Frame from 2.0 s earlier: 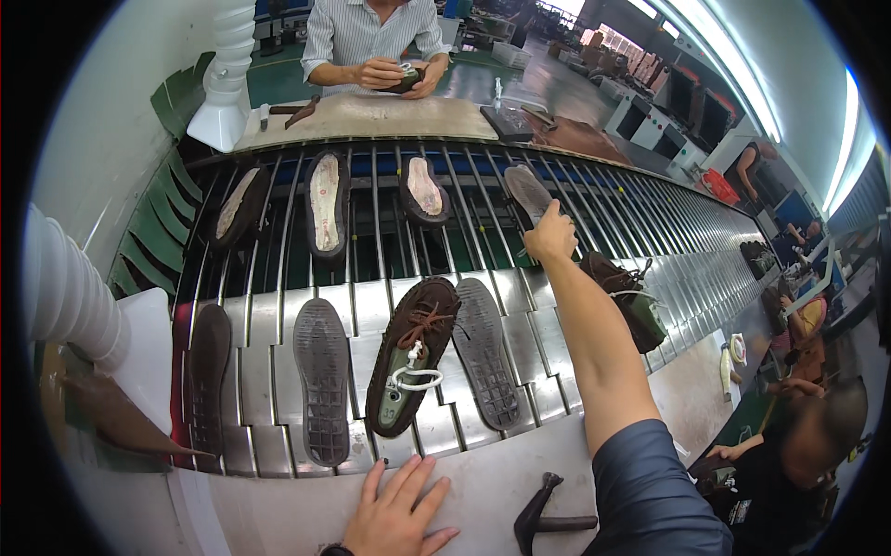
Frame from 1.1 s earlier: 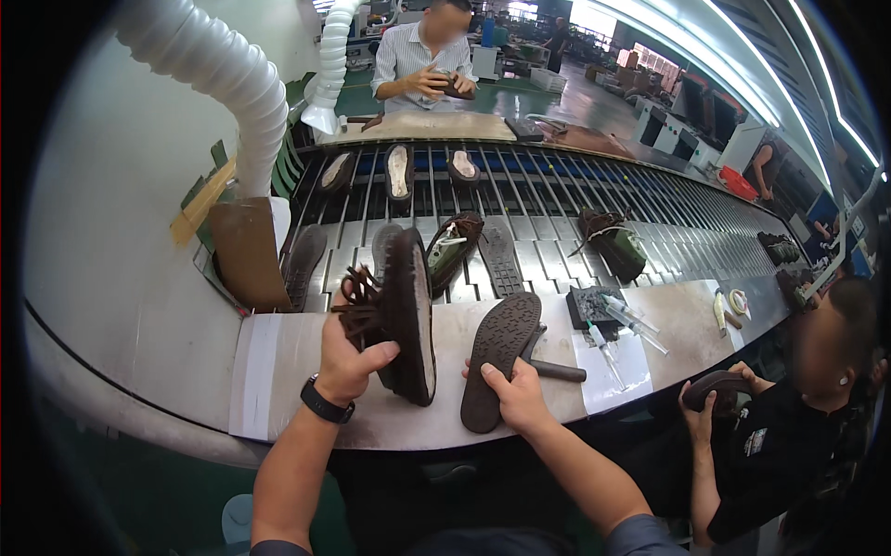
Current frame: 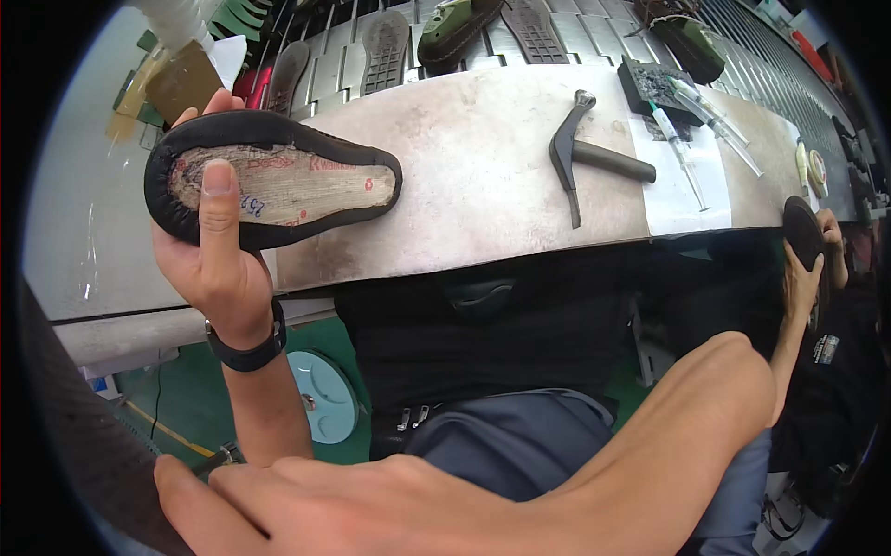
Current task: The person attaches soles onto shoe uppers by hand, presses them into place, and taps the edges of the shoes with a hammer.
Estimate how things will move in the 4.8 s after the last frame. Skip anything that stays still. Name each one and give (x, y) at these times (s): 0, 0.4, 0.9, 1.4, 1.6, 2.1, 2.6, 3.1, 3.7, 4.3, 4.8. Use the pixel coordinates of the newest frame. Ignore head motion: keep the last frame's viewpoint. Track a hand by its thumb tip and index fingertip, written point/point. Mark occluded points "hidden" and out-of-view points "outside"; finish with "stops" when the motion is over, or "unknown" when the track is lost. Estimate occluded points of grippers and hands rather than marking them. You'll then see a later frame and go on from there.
brown shoe upper on green last: (276, 181) (286, 214) (409, 239) (413, 237) (384, 236) (320, 166) (262, 162) (288, 170) (250, 187) (327, 154) (328, 167)
dark brown rubber sole: (91, 438) (510, 174) (528, 208) (533, 203) (552, 210) (425, 267) (399, 224) (365, 229) (355, 237) (399, 117) (391, 110)
left hand: (212, 154)/(199, 106) (314, 243)/(234, 172) (457, 333)/(476, 325) (458, 334)/(480, 325) (431, 336)/(459, 318) (286, 120)/(325, 40) (301, 354)/(335, 74) (352, 370)/(349, 86) (248, 286)/(325, 104) (265, 7)/outside outside
right hand: (338, 523)/(297, 455) (506, 272)/(469, 215) (581, 159)/(508, 166) (582, 164)/(521, 163) (547, 225)/(540, 186) (440, 315)/(406, 260) (402, 278)/(379, 239) (410, 277)/(381, 264) (389, 295)/(366, 256) (439, 93)/(398, 94) (426, 81)/(398, 70)

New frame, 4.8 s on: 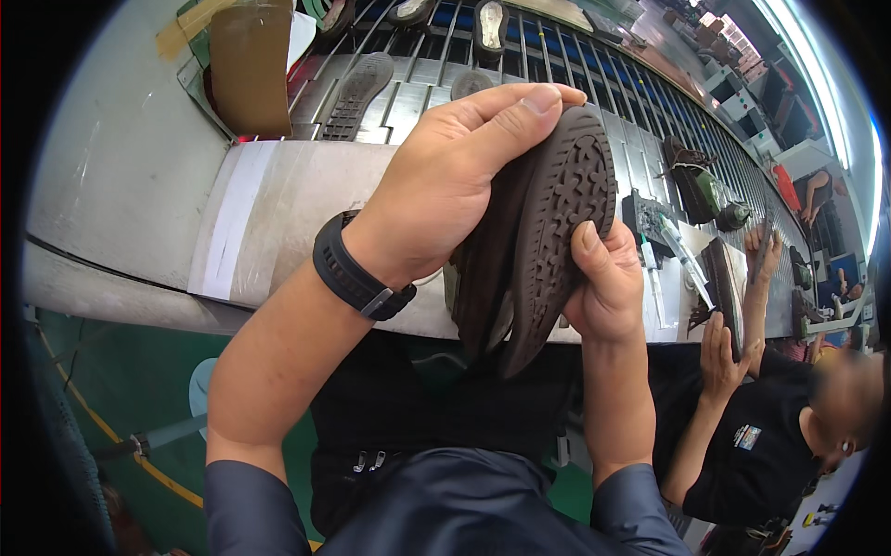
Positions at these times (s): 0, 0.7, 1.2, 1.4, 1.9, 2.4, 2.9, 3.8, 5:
brown shoe upper on green last: (490, 250) (469, 256) (345, 291) (350, 308) (353, 317) (319, 314) (306, 310) (456, 243) (292, 265)
dark brown rubber sole: (560, 234) (543, 238) (387, 361) (367, 376) (344, 391) (297, 375) (287, 363) (483, 253) (321, 278)
left hand: (533, 70)/(577, 100) (531, 167)/(546, 103) (262, 352)/(376, 247) (301, 390)/(346, 277) (307, 373)/(315, 307) (239, 319)/(255, 296) (271, 330)/(228, 290) (423, 311)/(393, 215) (325, 351)/(278, 224)
right hand: (585, 224)/(550, 192) (559, 244)/(528, 204) (419, 380)/(433, 355) (397, 390)/(411, 366) (362, 406)/(384, 389) (326, 388)/(356, 379) (305, 382)/(350, 389) (489, 255)/(441, 266) (357, 331)/(318, 276)

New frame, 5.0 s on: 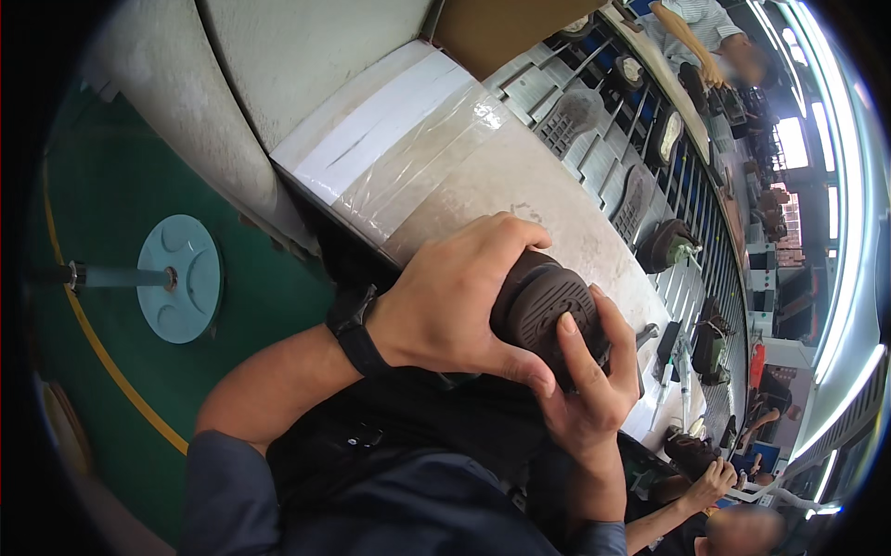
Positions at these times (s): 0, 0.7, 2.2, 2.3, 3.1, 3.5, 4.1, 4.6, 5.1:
brown shoe upper on green last: (519, 278) (526, 270) (554, 308) (557, 310) (561, 325) (563, 320) (558, 322) stops
dark brown rubber sole: (555, 317) (553, 303) (594, 305) (596, 309) (593, 323) (593, 322) (588, 323) (590, 321) (584, 315)
left hand: (543, 388)/(538, 235) (553, 383)/(539, 235) (639, 172)/(569, 209) (649, 174)/(572, 205) (647, 224)/(599, 218) (647, 245)/(602, 215) (639, 240)/(598, 212) (634, 234)/(594, 212) (626, 224)/(584, 205)
right hand: (523, 361)/(554, 315) (529, 350)/(559, 304) (581, 305)/(610, 250) (587, 304)/(614, 249) (584, 333)/(616, 273) (556, 365)/(603, 294) (562, 358)/(604, 300) (546, 383)/(604, 310) (521, 398)/(600, 321)

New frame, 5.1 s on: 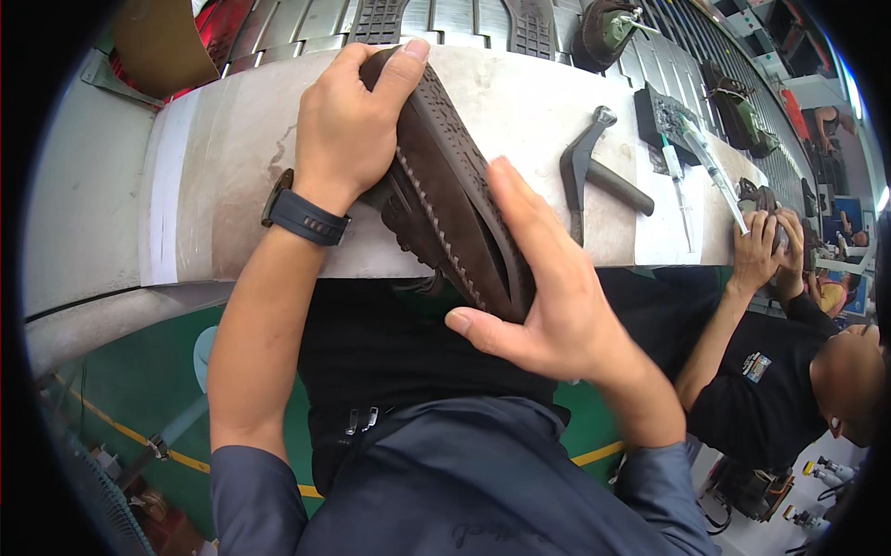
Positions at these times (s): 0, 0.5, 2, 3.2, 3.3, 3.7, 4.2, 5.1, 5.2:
brown shoe upper on green last: (439, 208) (452, 208) (448, 201) (440, 197) (440, 195) (442, 192) (438, 188) (310, 143) (303, 158)
dark brown rubber sole: (468, 174) (480, 173) (472, 163) (469, 161) (470, 159) (471, 160) (470, 156) (362, 194) (347, 216)
left hand: (423, 41)/(398, 63) (432, 43)/(403, 63) (426, 45)/(400, 63) (429, 49)/(403, 67) (430, 51)/(402, 68) (429, 53)/(404, 68) (432, 52)/(407, 67) (383, 315)/(236, 72) (385, 328)/(236, 102)
right hand: (461, 315)/(484, 168) (482, 302)/(550, 195) (474, 302)/(525, 177) (474, 292)/(512, 161) (477, 292)/(510, 161) (474, 288)/(490, 152) (479, 288)/(495, 148) (402, 213)/(454, 100) (398, 220)/(443, 109)

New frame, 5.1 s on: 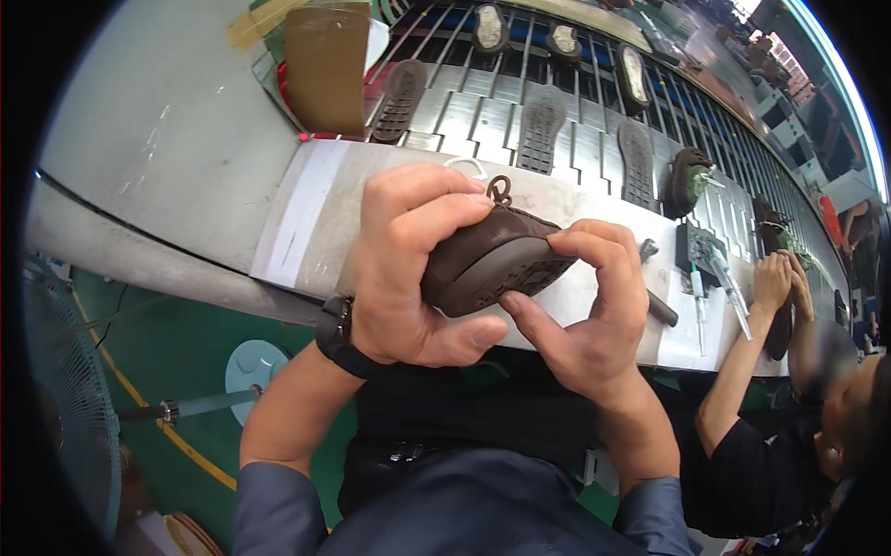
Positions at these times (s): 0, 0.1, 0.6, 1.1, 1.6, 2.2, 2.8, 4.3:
brown shoe upper on green last: (487, 240) (480, 246) (488, 249) (495, 256) (498, 268) (475, 268) (458, 289) (521, 288)
dark brown rubber sole: (508, 274) (496, 283) (499, 298) (503, 297) (499, 326) (475, 332) (462, 324) (549, 316)
left hand: (512, 331)/(482, 199) (507, 341)/(472, 210) (506, 347)/(471, 207) (516, 364)/(496, 214) (524, 388)/(504, 255) (461, 349)/(461, 301) (425, 348)/(429, 272) (488, 360)/(496, 328)
right hand: (511, 292)/(557, 237) (508, 295)/(552, 241) (503, 311)/(544, 257) (513, 296)/(546, 262) (496, 335)/(530, 293) (480, 344)/(506, 316) (476, 337)/(479, 312) (594, 231)/(607, 197)

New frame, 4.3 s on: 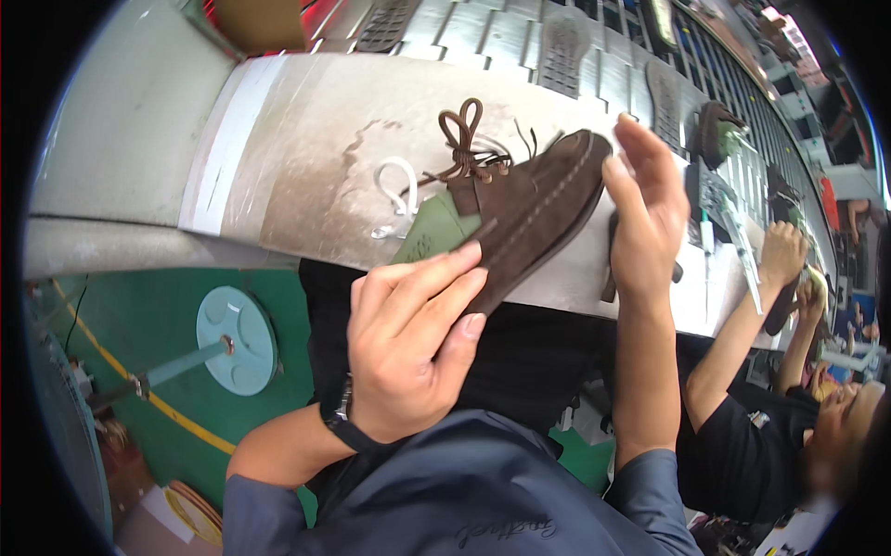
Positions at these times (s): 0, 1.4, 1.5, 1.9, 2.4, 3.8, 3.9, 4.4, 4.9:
brown shoe upper on green last: (508, 215) (480, 216) (481, 216) (475, 220) (467, 224) (448, 223) (452, 219) (462, 225) (462, 217)
dark brown rubber sole: (543, 254) (505, 240) (505, 240) (499, 243) (493, 243) (482, 239) (487, 242) (496, 246) (494, 238)
cobbler's hammer: (620, 257) (620, 257) (620, 257) (620, 257) (620, 257) (620, 257) (620, 257) (525, 442) (515, 468)
left hand: (463, 307)/(473, 266) (503, 178)/(502, 142) (502, 177)/(502, 142) (500, 171)/(498, 144) (494, 167)/(495, 141) (480, 179)/(474, 141) (472, 199)/(465, 142) (476, 219)/(442, 152) (473, 222)/(441, 155)
right hand: (605, 154)/(620, 119) (533, 115)/(558, 98) (531, 117)/(558, 98) (520, 130)/(564, 107) (511, 141)/(567, 113) (497, 280)/(551, 208) (606, 247)/(623, 200) (505, 395)/(511, 364) (475, 424)/(473, 391)

